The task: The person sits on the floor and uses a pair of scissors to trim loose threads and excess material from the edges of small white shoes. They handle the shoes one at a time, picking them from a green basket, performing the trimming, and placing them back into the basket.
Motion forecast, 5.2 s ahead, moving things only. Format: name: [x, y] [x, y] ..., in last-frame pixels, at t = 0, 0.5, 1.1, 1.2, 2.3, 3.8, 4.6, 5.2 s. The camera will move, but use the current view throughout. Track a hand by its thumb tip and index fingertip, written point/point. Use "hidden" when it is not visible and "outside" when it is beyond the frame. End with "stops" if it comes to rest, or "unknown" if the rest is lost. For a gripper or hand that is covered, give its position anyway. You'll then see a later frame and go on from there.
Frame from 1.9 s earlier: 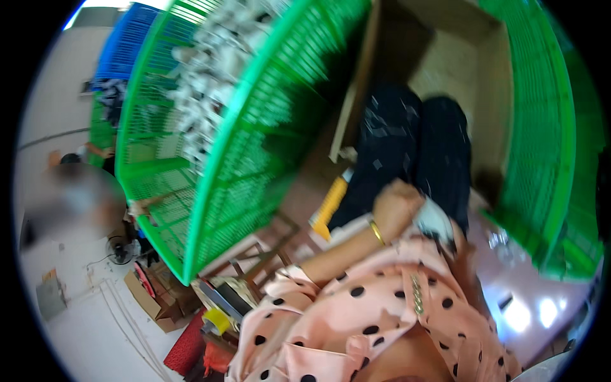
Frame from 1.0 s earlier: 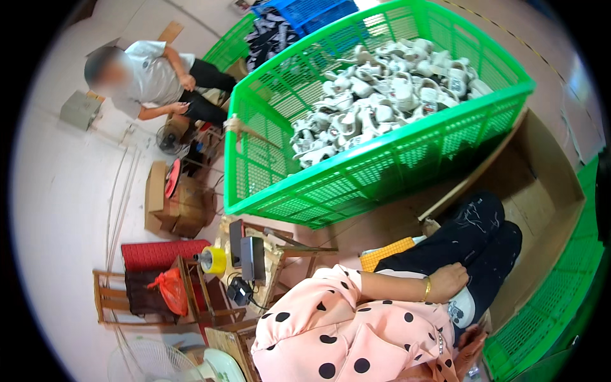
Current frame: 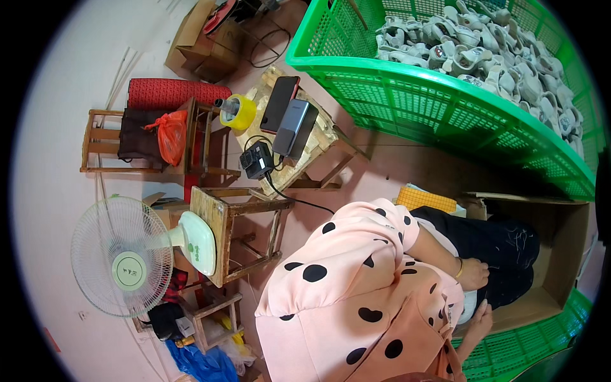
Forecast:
small white shoe upper with tractor print: [468, 304] [469, 303] [465, 305] [452, 324] [458, 300] [462, 296] stops
thread snip scissors with dark red handle: [485, 299] [480, 307] [473, 316] [471, 318] [474, 295] [469, 302] [475, 298] [479, 291]
left hand: [470, 290]/[478, 281] [476, 287]/[479, 280] [471, 290]/[475, 286] [454, 306]/[460, 305] [467, 282]/[473, 282] [476, 285]/[472, 285] [475, 282]/[472, 285] [473, 281]/[470, 285]
right hand: [486, 301]/[480, 313] [485, 301]/[476, 310] [481, 305]/[475, 308] [469, 321]/[465, 329] [472, 299]/[479, 307] [462, 302]/[471, 300] [472, 298]/[474, 298] [472, 293]/[469, 297]

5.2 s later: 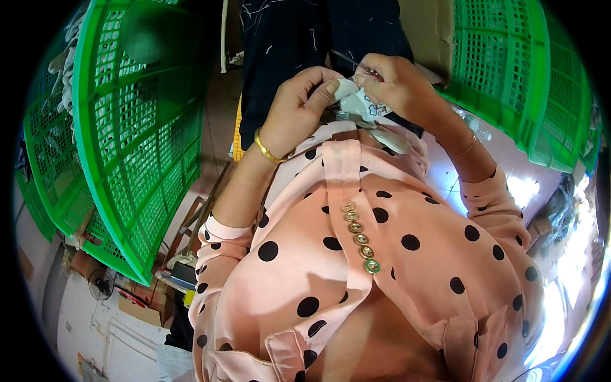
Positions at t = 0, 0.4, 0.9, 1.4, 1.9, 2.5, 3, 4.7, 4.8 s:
small white shoe upper with tractor print: [355, 101] [380, 95] [403, 110] [358, 99] [361, 97] [356, 99] [357, 100] [350, 103] [350, 103]
thread snip scissors with dark red handle: [359, 66] [396, 66] [383, 62] [368, 58] [419, 19] [376, 81] [373, 80] [362, 81] [361, 81]
left hand: [335, 85]/[345, 85] [353, 89]/[355, 86] [375, 89]/[374, 87] [335, 82]/[342, 82] [334, 81]/[340, 81] [335, 77]/[345, 83] [334, 77]/[345, 83] [330, 90]/[338, 88] [329, 90]/[337, 88]
right hand: [360, 81]/[369, 82] [390, 85]/[395, 95] [392, 86]/[400, 85] [360, 77]/[369, 88] [407, 25]/[400, 42] [374, 93]/[406, 83] [371, 90]/[403, 81] [359, 94]/[392, 82] [361, 92]/[390, 83]

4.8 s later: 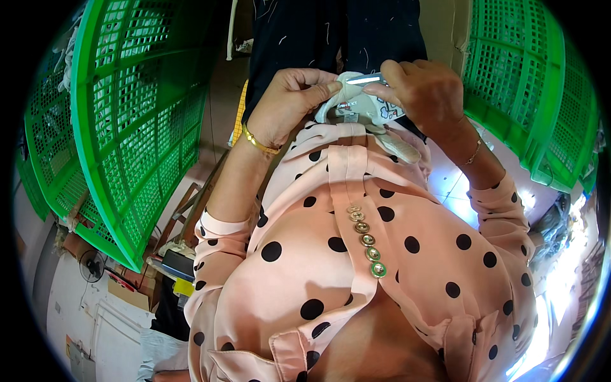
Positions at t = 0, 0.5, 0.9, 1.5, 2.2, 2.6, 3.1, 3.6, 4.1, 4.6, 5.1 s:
small white shoe upper with tractor print: [359, 100] [366, 99] [370, 99] [366, 99] [369, 101] [370, 101] [384, 100] [378, 99] [374, 99] [364, 95] [368, 104]
thread snip scissors with dark red handle: [372, 79] [391, 54] [392, 35] [361, 58] [388, 73] [399, 54] [435, 39] [400, 94] [390, 100] [371, 122] [392, 79]
left hand: [338, 86]/[347, 84] [335, 87]/[344, 85] [338, 89]/[345, 87] [340, 83]/[345, 85] [338, 96]/[340, 91] [341, 110]/[347, 98] [378, 107]/[379, 88] [367, 88]/[353, 93] [365, 80]/[355, 93] [322, 50]/[323, 31] [345, 98]/[345, 86]
right hand: [371, 90]/[402, 84] [372, 76]/[387, 61] [380, 54]/[387, 39] [378, 73]/[378, 54] [383, 82]/[386, 67] [389, 74]/[391, 80] [419, 51]/[424, 78] [398, 106]/[423, 97] [387, 109]/[413, 97] [383, 112]/[375, 101] [381, 93]/[388, 90]

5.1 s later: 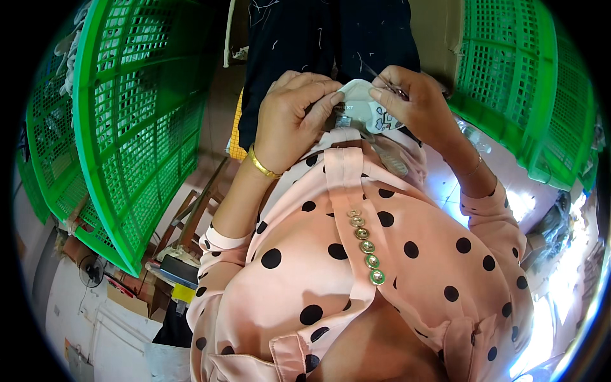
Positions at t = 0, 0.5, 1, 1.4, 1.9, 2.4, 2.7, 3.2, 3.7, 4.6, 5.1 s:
small white shoe upper with tractor print: [361, 107] [363, 106] [372, 54] [366, 66] [367, 62] [364, 70] [372, 76] [377, 77] [374, 74] [371, 74] [360, 67]
thread snip scissors with dark red handle: [385, 81] [386, 68] [406, 20] [412, 50] [414, 47] [427, 71] [426, 81] [400, 79] [392, 76] [390, 74] [390, 55]
left hand: [338, 101]/[339, 90] [342, 84]/[339, 75] [350, 19]/[353, 7] [358, 66]/[357, 44] [361, 60]/[362, 51] [346, 73]/[331, 26] [358, 102]/[338, 38] [367, 104]/[347, 34] [364, 102]/[347, 36] [366, 102]/[343, 37] [359, 80]/[361, 61]
right hand: [374, 96]/[381, 93] [374, 83]/[381, 94] [383, 36]/[391, 45] [386, 55]/[381, 61] [390, 50]/[388, 59] [399, 72]/[400, 84] [401, 82]/[400, 92] [401, 91]/[432, 91] [400, 85]/[418, 85] [391, 84]/[417, 82] [378, 67]/[396, 55]

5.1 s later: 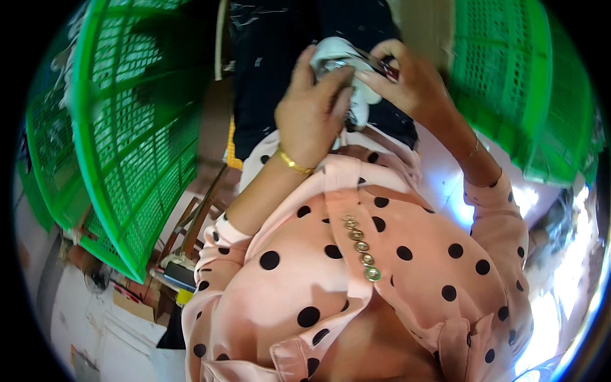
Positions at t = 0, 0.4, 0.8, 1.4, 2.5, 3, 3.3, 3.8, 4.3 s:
small white shoe upper with tractor print: [347, 78] [368, 65] [379, 48] [384, 70] [360, 92] [356, 94] [353, 95] [349, 107] [336, 120]
thread snip scissors with dark red handle: [378, 65] [395, 50] [419, 23] [410, 40] [388, 48] [387, 47] [386, 48] [361, 56] [358, 64]
left hand: [347, 91]/[348, 72] [364, 72]/[359, 65] [357, 51]/[328, 32] [352, 70]/[346, 66] [364, 75]/[368, 55] [369, 74]/[365, 60] [348, 82]/[344, 73] [354, 83]/[344, 83] [353, 87]/[350, 82]
right hand: [365, 78]/[385, 64] [388, 59]/[388, 50] [406, 35]/[410, 27] [393, 46]/[401, 26] [392, 60]/[406, 64] [385, 60]/[400, 65] [385, 64]/[396, 67] [371, 75]/[383, 74] [362, 82]/[373, 78]

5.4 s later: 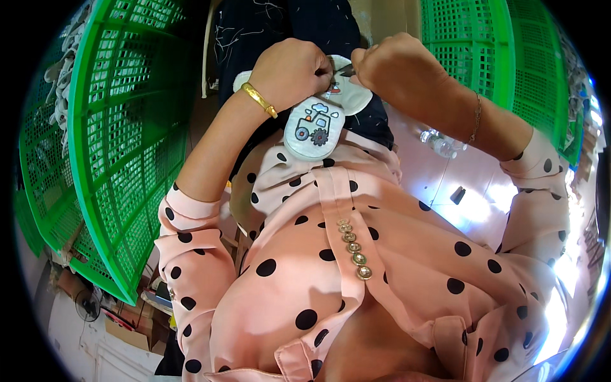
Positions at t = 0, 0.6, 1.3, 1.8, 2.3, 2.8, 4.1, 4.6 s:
small white shoe upper with tractor print: [325, 105] [328, 103] [332, 104] [331, 109] [334, 112] [332, 111] [324, 137] [310, 112]
thread snip scissors with dark red handle: [346, 70] [340, 69] [341, 69] [344, 65] [347, 61] [360, 67] [347, 91] [345, 60]
left hand: [324, 78]/[322, 75] [324, 78]/[328, 71] [327, 82]/[328, 76] [326, 85]/[325, 80] [305, 73]/[306, 74] [236, 89]/[212, 74] [282, 93]/[281, 97] [300, 74]/[300, 72]
right hand: [378, 71]/[380, 69] [388, 76]/[377, 70] [385, 79]/[375, 73] [387, 79]/[378, 73] [345, 80]/[363, 60] [364, 79]/[377, 70] [330, 105]/[348, 103] [328, 71]/[327, 54]

